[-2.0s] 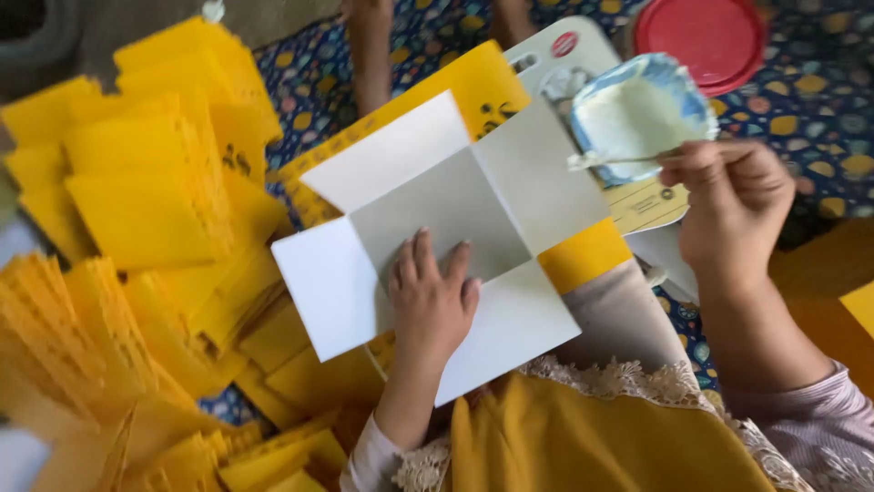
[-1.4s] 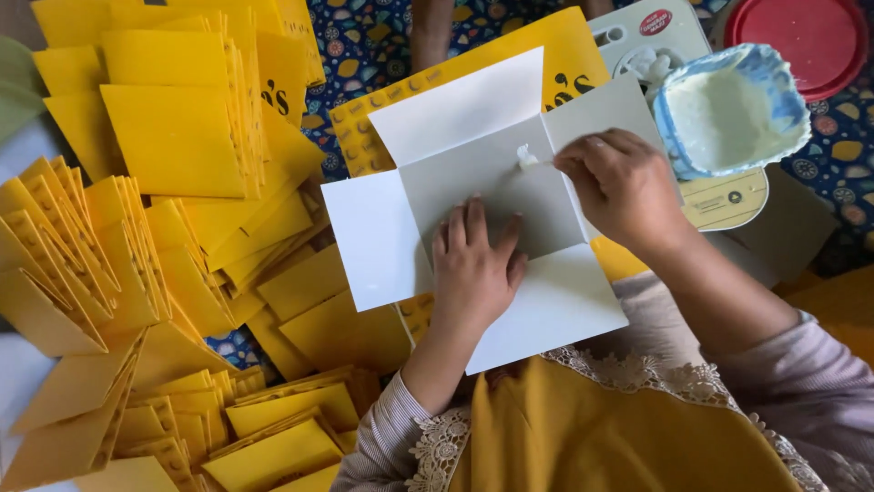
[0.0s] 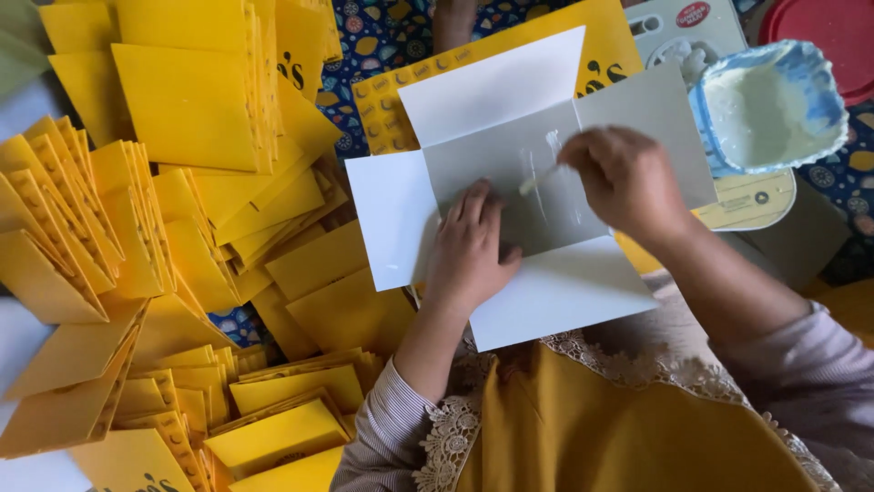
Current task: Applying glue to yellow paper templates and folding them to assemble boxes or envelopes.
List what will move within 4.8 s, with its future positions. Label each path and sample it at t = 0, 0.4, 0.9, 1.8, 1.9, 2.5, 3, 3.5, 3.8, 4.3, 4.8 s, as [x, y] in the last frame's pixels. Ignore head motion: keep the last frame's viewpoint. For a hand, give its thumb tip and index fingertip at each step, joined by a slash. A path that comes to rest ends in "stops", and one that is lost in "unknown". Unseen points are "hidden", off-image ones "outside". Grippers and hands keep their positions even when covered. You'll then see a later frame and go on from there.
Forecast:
thin glue applicator stick: [545, 176] [558, 197] [571, 140] [551, 137] [575, 124] [597, 222] [615, 216] [802, 122] [842, 121] [836, 117] [500, 155]
left hand: [514, 256]/[500, 204] [512, 253]/[498, 205] [514, 246]/[498, 207] [515, 248]/[499, 206] [515, 247]/[500, 207] [516, 248]/[502, 205] [515, 247]/[498, 205] [525, 250]/[511, 209] [525, 258]/[511, 209] [517, 254]/[506, 205] [515, 256]/[453, 151]
right hand: [573, 153]/[569, 158] [584, 192]/[576, 196] [601, 142]/[602, 147] [585, 111]/[580, 113] [614, 98]/[606, 99] [619, 222]/[622, 219] [653, 213]/[647, 213] [849, 118]/[845, 118] outside outside [515, 134]/[522, 136]

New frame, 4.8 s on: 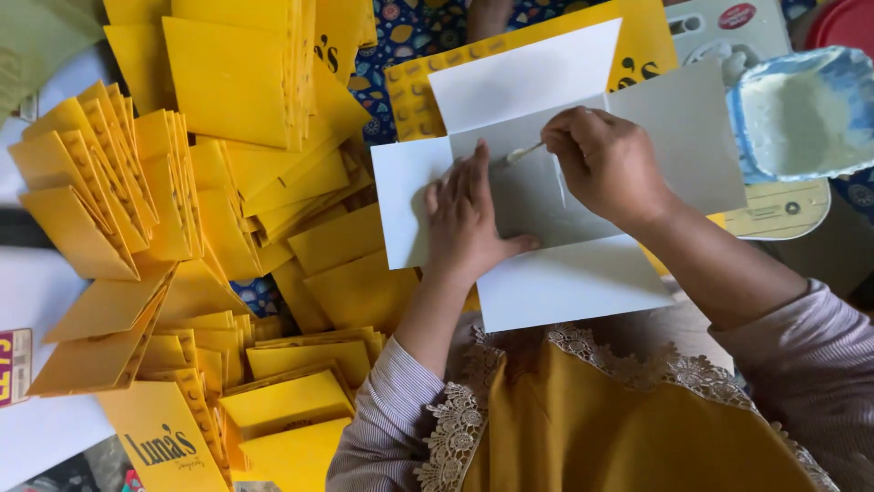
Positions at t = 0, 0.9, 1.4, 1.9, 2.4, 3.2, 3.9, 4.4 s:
thin glue applicator stick: [530, 149] [526, 144] [518, 144] [472, 143] [481, 165] [516, 147] [536, 149] [490, 171]
left hand: [535, 254]/[482, 142] [540, 250]/[485, 145] [492, 228]/[469, 130] [486, 225]/[440, 123] [484, 228]/[436, 126] [486, 222]/[435, 137] [483, 224]/[447, 154] [483, 226]/[457, 170]
right hand: [547, 128]/[554, 132] [555, 134]/[552, 134] [545, 129]/[546, 127] [482, 136]/[486, 133] [494, 160]/[500, 158] [546, 142]/[541, 145] [571, 149]/[570, 155] [506, 164]/[504, 169]

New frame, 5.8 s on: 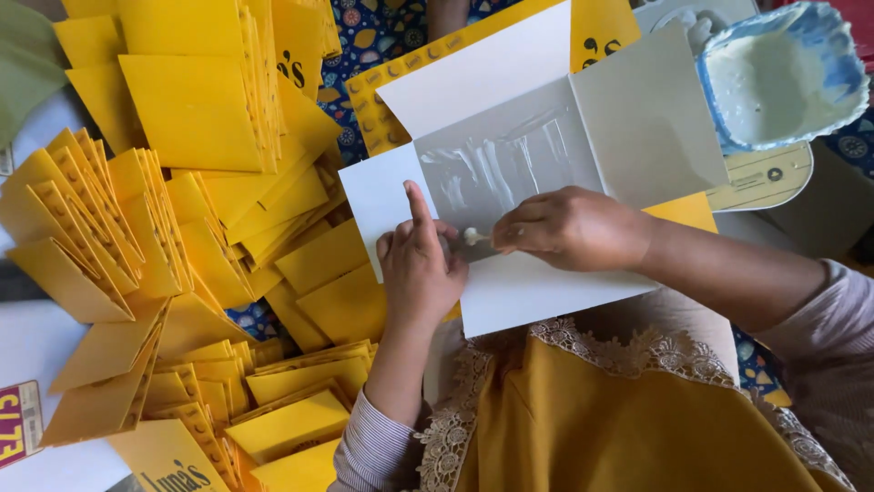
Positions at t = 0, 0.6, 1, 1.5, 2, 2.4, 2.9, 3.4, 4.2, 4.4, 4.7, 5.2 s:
yellow and white paper box template: [508, 172] [508, 172] [508, 172] [508, 172] [510, 181] [505, 182] [507, 192] [503, 186] [511, 186] [509, 182] [508, 183] [514, 168]
thin glue applicator stick: [488, 238] [794, 114] [781, 158] [779, 151] stops
left hand: [451, 259]/[409, 188] [448, 252]/[426, 192] [451, 256]/[439, 193] [453, 258]/[439, 195] [457, 262]/[437, 195] [456, 265]/[437, 197] [310, 263]/[244, 254] [470, 187]/[441, 135] [471, 187]/[436, 137] [360, 209]/[324, 169] [409, 201]/[341, 164] [525, 235]/[492, 131]
right hand: [510, 245]/[507, 246] [842, 141]/[848, 143] [772, 201]/[801, 173] [807, 195]/[824, 161] [673, 189]/[655, 185] [532, 177]/[520, 166] [516, 220]/[500, 141] [535, 225]/[514, 132] [504, 228]/[480, 168] [500, 227]/[479, 167] [506, 226]/[486, 159] [545, 194]/[527, 132]

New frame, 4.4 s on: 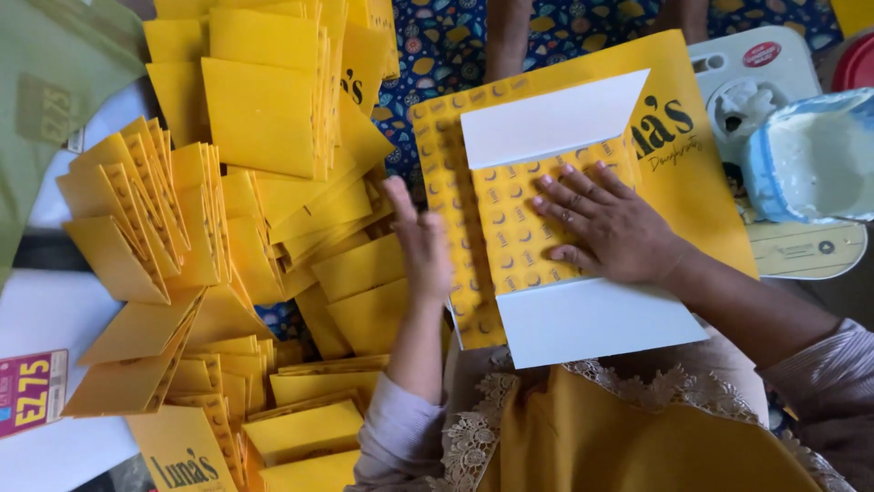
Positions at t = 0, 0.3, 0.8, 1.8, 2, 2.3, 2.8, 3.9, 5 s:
yellow and white paper box template: [564, 216] [565, 218] [577, 204] [645, 226] [645, 226] [645, 226] [645, 226] [577, 207] [557, 209]
small crumpled white wiping cloth: hidden hidden hidden [797, 340] outside [807, 363] [838, 359] [831, 255] [831, 255]
left hand: [422, 221]/[388, 178] [470, 221]/[413, 177] [580, 271]/[560, 165] [816, 359]/outside [843, 365]/[865, 323] [803, 378]/[794, 355] [832, 461]/[864, 464] [561, 248]/[535, 180] [563, 245]/[542, 173]
right hand: [550, 258]/[536, 198] [558, 259]/[547, 191] [604, 233]/[593, 171] [810, 343]/[804, 335] outside [836, 362]/[842, 365] [869, 361]/outside [644, 222]/[634, 198] [541, 246]/[551, 162]

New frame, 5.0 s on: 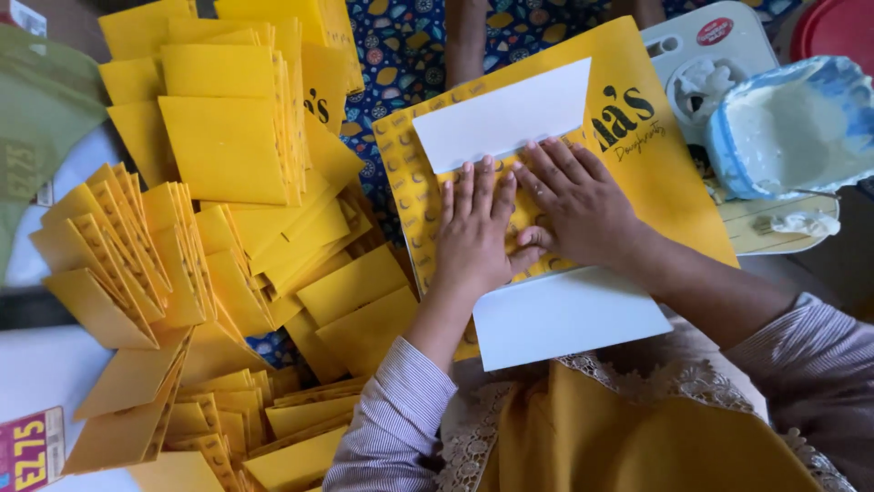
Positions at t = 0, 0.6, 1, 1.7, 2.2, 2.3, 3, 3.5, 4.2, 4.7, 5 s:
yellow and white paper box template: [526, 212] [527, 209] [527, 211] [526, 206] [526, 207] [523, 213] [547, 224] stops
thin glue applicator stick: [813, 194] [813, 194] [813, 194] [813, 194] [813, 194] [813, 194] [828, 176] [838, 164] [822, 146] [615, 135] [602, 126]
left hand: [539, 244]/[509, 175] [540, 241]/[489, 176] [531, 246]/[493, 174] [531, 256]/[486, 175] [516, 225]/[502, 182] [513, 227]/[501, 183] [570, 252]/[552, 191] [571, 252]/[552, 191] [574, 263]/[556, 191] [579, 265]/[548, 186] [584, 260]/[547, 190]
right hand: [516, 249]/[517, 163] [515, 233]/[517, 158] [517, 249]/[515, 163] [525, 261]/[519, 165] [526, 252]/[524, 162] [527, 248]/[540, 157] [830, 197]/[872, 175] [866, 158]/outside outside [629, 147]/[637, 137] [623, 129]/[629, 121]

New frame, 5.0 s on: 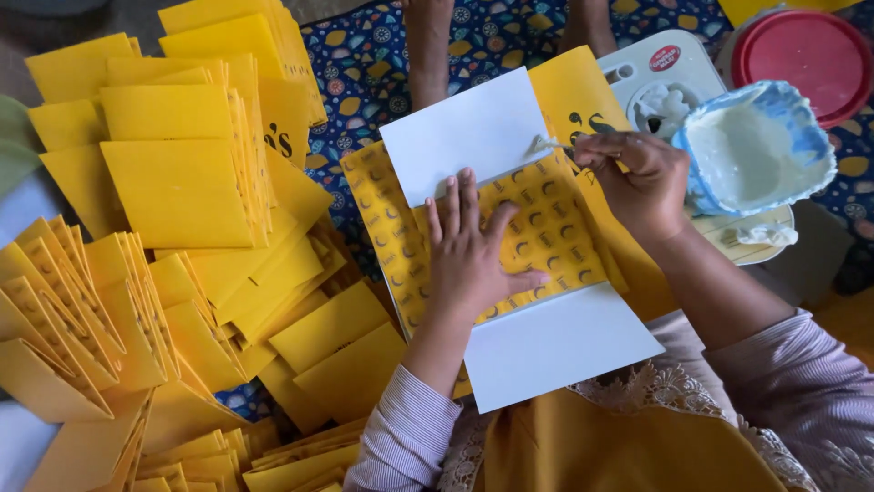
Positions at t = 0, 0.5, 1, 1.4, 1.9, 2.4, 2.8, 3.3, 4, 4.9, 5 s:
thin glue applicator stick: [560, 146] [535, 94] [540, 119] [541, 126] [483, 95] [389, 128] [379, 148] [393, 182] [451, 95] [529, 129] [540, 142]
left hand: [554, 276]/[513, 210] [548, 275]/[512, 206] [547, 273]/[514, 208] [548, 272]/[513, 205] [546, 272]/[507, 203] [536, 266]/[500, 197] [536, 267]/[497, 189] [540, 258]/[490, 188] [541, 266]/[500, 199] stops
right hand: [579, 149]/[584, 141] [550, 95]/[554, 85] [559, 121]/[559, 114] [566, 118]/[562, 112] [500, 87]/[498, 74] [401, 117]/[395, 111] [389, 137]/[388, 133] [401, 172]/[399, 174] [467, 82]/[463, 76] [554, 116]/[552, 107] [563, 121]/[561, 112]

